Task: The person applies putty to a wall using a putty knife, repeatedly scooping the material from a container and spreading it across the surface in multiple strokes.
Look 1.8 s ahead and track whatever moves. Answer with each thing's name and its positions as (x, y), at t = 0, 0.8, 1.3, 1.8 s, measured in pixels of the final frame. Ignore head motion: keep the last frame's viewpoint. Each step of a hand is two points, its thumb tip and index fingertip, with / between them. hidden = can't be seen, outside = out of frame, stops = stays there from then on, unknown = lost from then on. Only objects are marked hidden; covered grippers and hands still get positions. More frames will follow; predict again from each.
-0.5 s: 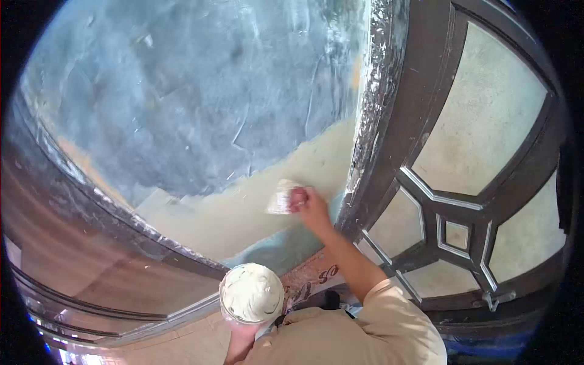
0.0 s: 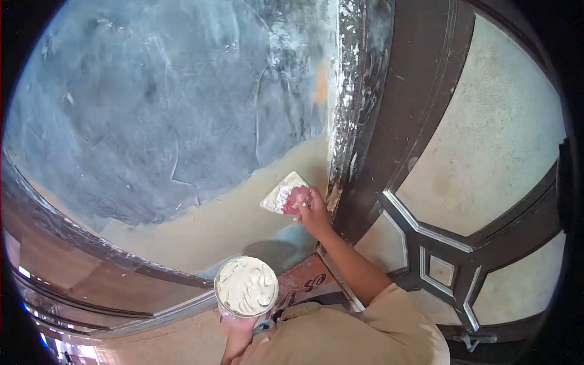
round tub of white putty: (246, 287) (268, 274) (264, 279) (259, 294)
red putty knife: (287, 195) (315, 233) (301, 254) (273, 241)
left hand: (260, 296)/(241, 274) (257, 282)/(257, 260) (224, 282)/(248, 256) (220, 299)/(238, 277)
right hand: (298, 198)/(301, 193) (319, 232)/(317, 234) (292, 241)/(286, 240) (274, 231)/(271, 235)

